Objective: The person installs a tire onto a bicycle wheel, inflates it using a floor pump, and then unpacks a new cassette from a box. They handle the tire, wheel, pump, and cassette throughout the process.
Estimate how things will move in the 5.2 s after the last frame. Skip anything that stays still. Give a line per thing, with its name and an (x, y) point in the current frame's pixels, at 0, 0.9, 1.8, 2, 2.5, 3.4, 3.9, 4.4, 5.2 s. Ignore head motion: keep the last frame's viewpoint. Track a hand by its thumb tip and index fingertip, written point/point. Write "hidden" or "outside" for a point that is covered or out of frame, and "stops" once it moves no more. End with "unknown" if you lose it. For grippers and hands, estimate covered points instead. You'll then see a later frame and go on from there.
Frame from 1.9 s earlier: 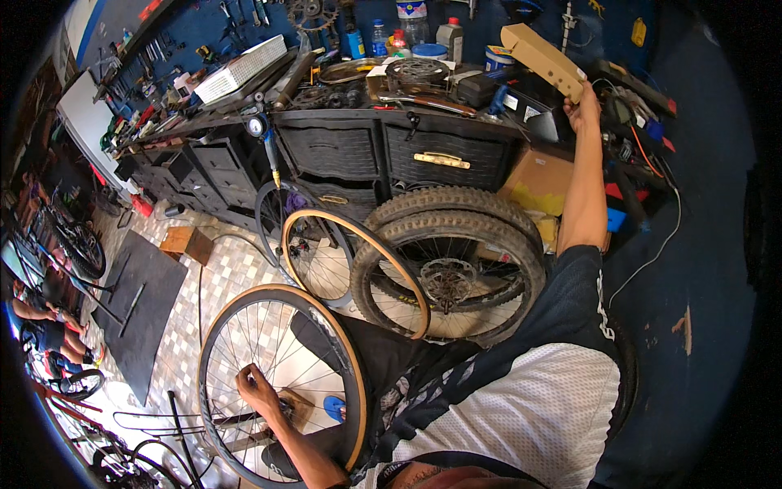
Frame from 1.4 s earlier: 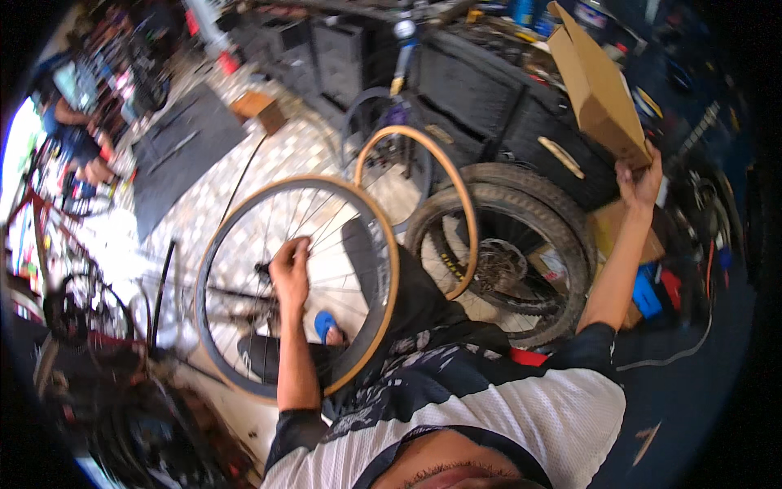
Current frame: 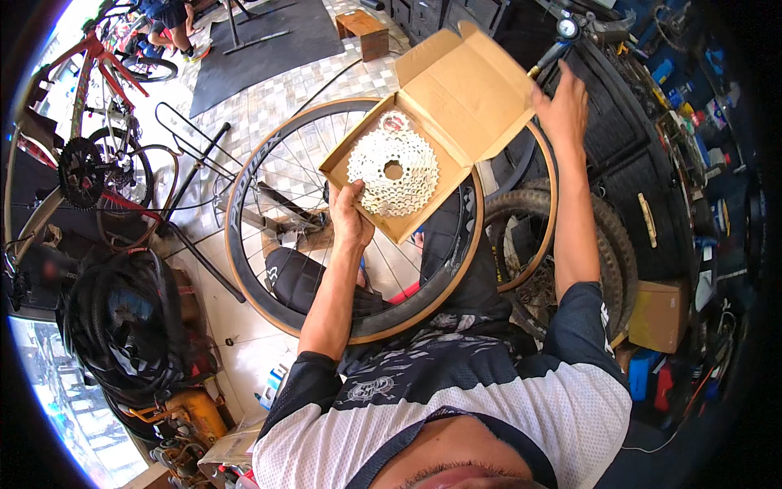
brown cardboard cassette box: (428, 137) (409, 156) (410, 150) (409, 148) (385, 157) (404, 148) (407, 150) (422, 153) (453, 159)
silver bicycle cassette: (392, 171) (398, 178) (388, 179) (387, 173) (441, 102) (464, 265) (462, 279) stops
small clear plastic bag: hidden (451, 115) hidden hidden (503, 94) (491, 242) hidden hidden (494, 221)
left hand: (359, 185)/(349, 159) (369, 191)/(352, 162) (365, 198)/(350, 165) (358, 189)/(345, 161) (337, 177)/(345, 164) (338, 182)/(344, 167) (344, 183)/(345, 168) (355, 187)/(357, 171) (388, 187)/(392, 175)
right hand: (534, 81)/(556, 61) (453, 92)/(444, 95) (402, 174)/(417, 139) (397, 169)/(410, 133) (457, 105)/(492, 71) (477, 263)/(487, 225) (473, 281)/(480, 244) (472, 280)/(481, 233) (491, 200)/(487, 192)

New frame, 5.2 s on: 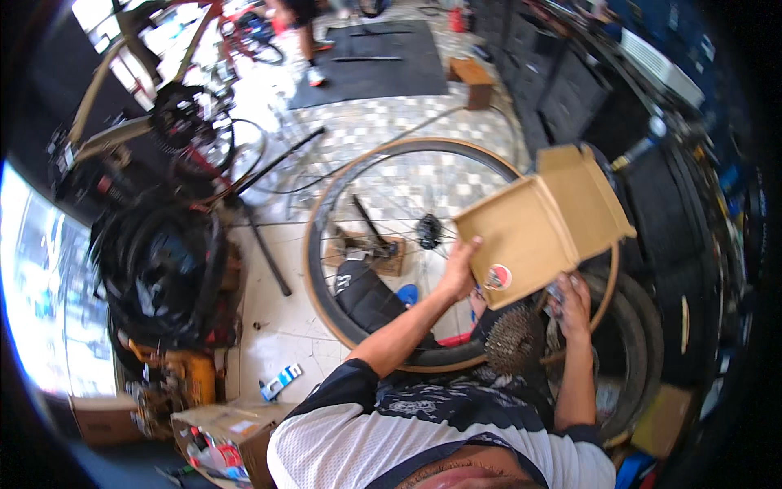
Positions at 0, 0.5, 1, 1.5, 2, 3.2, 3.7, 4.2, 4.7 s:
brown cardboard cassette box: (540, 229) (596, 216) (676, 194) (745, 238) hidden hidden hidden hidden hidden
silver bicycle cassette: (513, 341) (516, 351) (513, 343) (510, 342) (510, 342) (516, 342) (511, 278) (440, 201) (432, 205)
small clear plastic bag: (556, 293) (607, 293) (680, 267) (733, 311) hidden (637, 307) (548, 290) (484, 218) (475, 211)
left hand: (474, 238)/(479, 228) (533, 333)/(536, 293) (515, 345)/(531, 310) (513, 342)/(527, 310) (514, 341)/(527, 309) (520, 343)/(521, 304) (511, 279)/(496, 241) (403, 204)/(405, 196) (400, 213)/(398, 202)
right hand: (560, 274)/(557, 266) (619, 259)/(611, 260) (696, 241)/(684, 246) unknown

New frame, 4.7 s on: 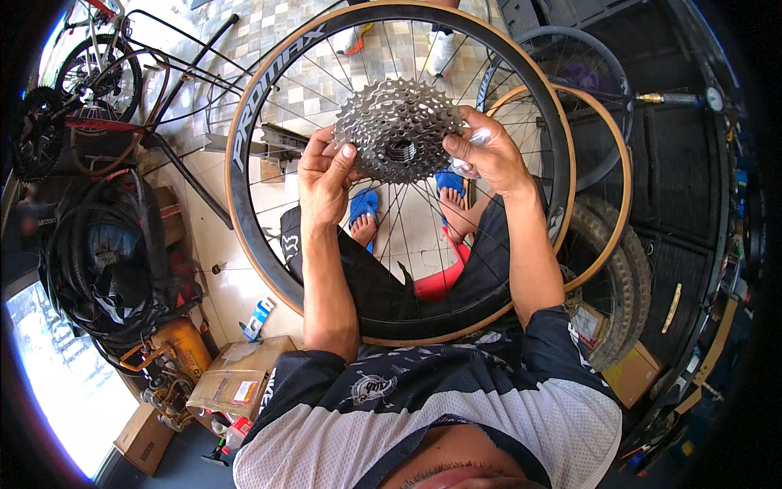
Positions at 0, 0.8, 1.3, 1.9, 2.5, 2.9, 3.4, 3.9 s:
silver bicycle cassette: (398, 131) (399, 152) (396, 153) (396, 153) (396, 153) (397, 152) stops
small clear plastic bag: (470, 148) (475, 148) (470, 147) (468, 142) (464, 141) (464, 142) (472, 145) (500, 162)
left hand: (348, 146)/(343, 126) (355, 156)/(351, 140) (352, 157)/(348, 140) (352, 151)/(350, 140) (354, 146)/(352, 139) (358, 145)/(352, 137) (354, 143)/(335, 132) (405, 167)/(376, 125)
right hand: (445, 142)/(433, 123) (442, 161)/(441, 153) (439, 159)/(435, 149) (437, 152)/(438, 145) (435, 147)/(438, 136) (435, 149)/(440, 135) (445, 149)/(457, 129) (488, 129)/(473, 126)

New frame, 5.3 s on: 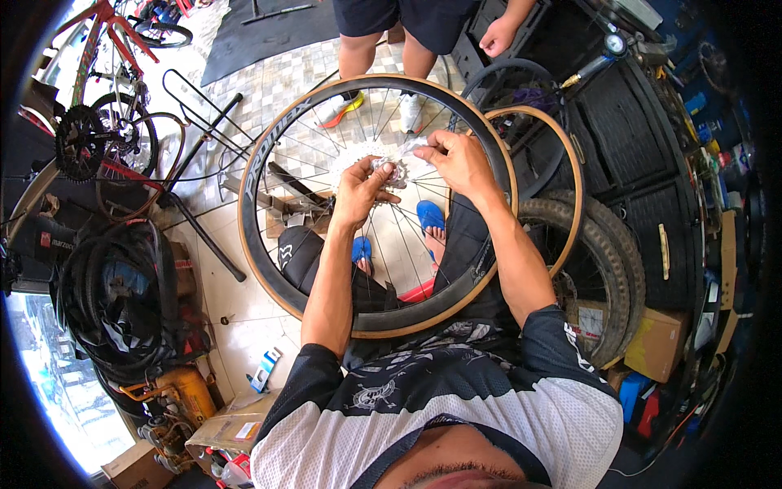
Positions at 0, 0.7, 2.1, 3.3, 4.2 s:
small clear plastic bag: (415, 159) (425, 163) (419, 182) hidden hidden
left hand: (389, 164)/(394, 166) (391, 163)/(387, 162) (380, 160)/(382, 162) (391, 165)/(391, 164) (356, 152)/(394, 145)
right hand: (417, 149)/(428, 152) (449, 131)/(421, 147) (441, 174)/(432, 179) (735, 224)/(742, 225) (389, 198)/(377, 166)

